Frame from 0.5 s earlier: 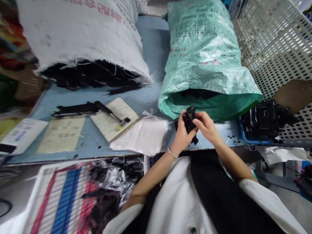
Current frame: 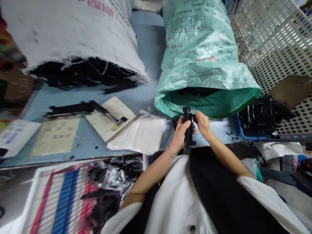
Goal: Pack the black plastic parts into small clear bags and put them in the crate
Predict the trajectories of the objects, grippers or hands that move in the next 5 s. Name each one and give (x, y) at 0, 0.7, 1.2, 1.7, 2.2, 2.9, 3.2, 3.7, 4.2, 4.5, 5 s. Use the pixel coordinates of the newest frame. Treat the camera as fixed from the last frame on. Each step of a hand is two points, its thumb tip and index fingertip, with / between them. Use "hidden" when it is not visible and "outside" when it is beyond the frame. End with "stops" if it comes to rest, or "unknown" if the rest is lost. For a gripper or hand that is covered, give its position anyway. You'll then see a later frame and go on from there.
black plastic part: (188, 130) (180, 130) (187, 128) stops
black plastic part: hidden (198, 112) (196, 121) (183, 123) (179, 122) (183, 129) (183, 129) (187, 132) (187, 134) (182, 139) (174, 143)
left hand: (190, 120)/(188, 120) (189, 123)/(187, 112) (202, 123)/(193, 107) (186, 117)/(188, 117) (185, 122)/(172, 108) (184, 133)/(177, 119) (187, 136)/(179, 120) (190, 141)/(185, 122) (190, 143)/(186, 124) (185, 145)/(184, 129) (179, 144)/(175, 129)
right hand: (197, 115)/(195, 123) (206, 93)/(204, 91) (204, 113)/(200, 109) (197, 122)/(194, 122) (194, 109)/(195, 110) (187, 122)/(188, 127) (188, 119)/(191, 130) (197, 121)/(196, 136) (197, 124)/(196, 137) (191, 137)/(194, 139) (185, 137)/(187, 139)

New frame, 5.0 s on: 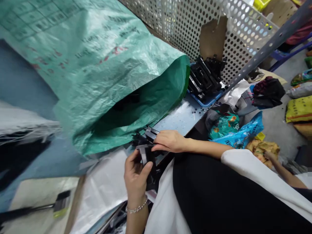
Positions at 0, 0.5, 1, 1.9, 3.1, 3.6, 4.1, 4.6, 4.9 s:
black plastic part: (147, 162) (140, 162) (140, 160) (132, 158) hidden (134, 150) stops
left hand: (151, 160)/(137, 150) (143, 160)/(129, 152) (144, 158)/(130, 150) (142, 154)/(136, 145) unknown
right hand: (150, 152)/(158, 148) (140, 151)/(151, 149) (143, 149)/(147, 145) (142, 146)/(152, 142) unknown

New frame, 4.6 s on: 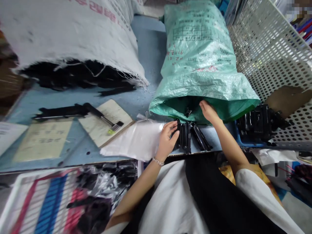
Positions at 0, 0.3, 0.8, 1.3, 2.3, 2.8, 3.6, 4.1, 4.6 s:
black plastic part: hidden (191, 107) (173, 123) (180, 131) (174, 138) stops
black plastic part: hidden hidden hidden hidden hidden (196, 109) (178, 137) (173, 142) (167, 105)
left hand: (178, 132)/(177, 123) (183, 131)/(184, 123) (176, 126)/(176, 116) (180, 134)/(179, 125) (172, 136)/(170, 125) (173, 137)/(173, 127) (183, 135)/(181, 132) (178, 135)/(179, 133) (175, 104)/(170, 99)
right hand: (199, 104)/(198, 105) (198, 105)/(194, 102) (183, 137)/(183, 135) (187, 124)/(187, 130) (191, 103)/(194, 103) (198, 108)/(197, 114) (184, 126)/(184, 135) (177, 167)/(180, 157) (211, 104)/(222, 91)

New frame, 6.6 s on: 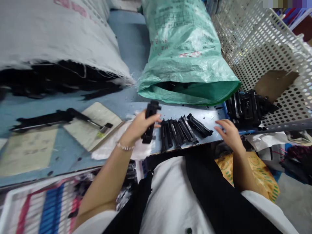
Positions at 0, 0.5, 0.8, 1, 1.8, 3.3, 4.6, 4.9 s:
black plastic part: (200, 125) (204, 122) stops
black plastic part: (166, 135) (166, 135) (166, 135) (166, 135) (166, 135) (179, 126) (157, 121) (152, 126)
black plastic part: (151, 121) (163, 134) (158, 165) (163, 137) (149, 119) hidden hidden hidden
left hand: (160, 115)/(158, 113) (166, 126)/(168, 124) (165, 146)/(172, 163) (145, 138)/(150, 138) (124, 142)/(130, 139) unknown
right hand: (215, 126)/(214, 122) (204, 124)/(203, 114) (174, 154)/(165, 150) (170, 146)/(168, 136) (155, 128)/(157, 128) (177, 134)/(185, 130) (158, 127)/(160, 128) (156, 133)/(157, 133)

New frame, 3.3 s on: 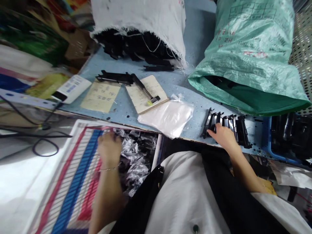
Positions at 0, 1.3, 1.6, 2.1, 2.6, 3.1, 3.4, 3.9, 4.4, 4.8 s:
black plastic part: (223, 121) (223, 121) (223, 121) (223, 121) (223, 121) (220, 128) (215, 127) (192, 110) (198, 133) (193, 124)
black plastic part: (211, 124) (199, 111) (194, 114) (193, 130) (145, 144) hidden hidden hidden hidden hidden
small clear plastic bag: hidden (178, 117) (177, 117) (181, 117) (146, 141) hidden hidden hidden hidden hidden
small clear plastic bag: hidden hidden hidden hidden hidden hidden (180, 112) (177, 119) (182, 118) (191, 119)
right hand: (208, 131)/(216, 130) (199, 117)/(199, 119) (197, 121)/(195, 122) (198, 133)/(195, 136) (204, 132)/(200, 128) (223, 135)/(226, 127) (219, 131)/(220, 128) (194, 118)/(193, 120) (199, 138)/(196, 139) (190, 132)/(189, 132)

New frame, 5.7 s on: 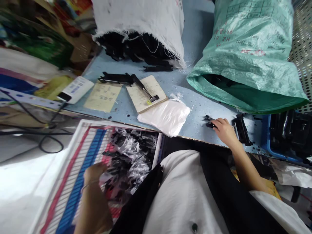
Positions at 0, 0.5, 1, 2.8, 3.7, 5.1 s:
black plastic part: (242, 130) (242, 130) (242, 130) (241, 128) (216, 118) (185, 126)
black plastic part: (214, 124) (210, 120) (178, 113) hidden hidden hidden
small clear plastic bag: hidden hidden hidden hidden (178, 116) (185, 118)
right hand: (216, 126)/(211, 121) (215, 125)/(217, 120) (185, 121)/(184, 122) (239, 130)/(244, 124) (222, 126)/(221, 123) (189, 124)/(189, 126)

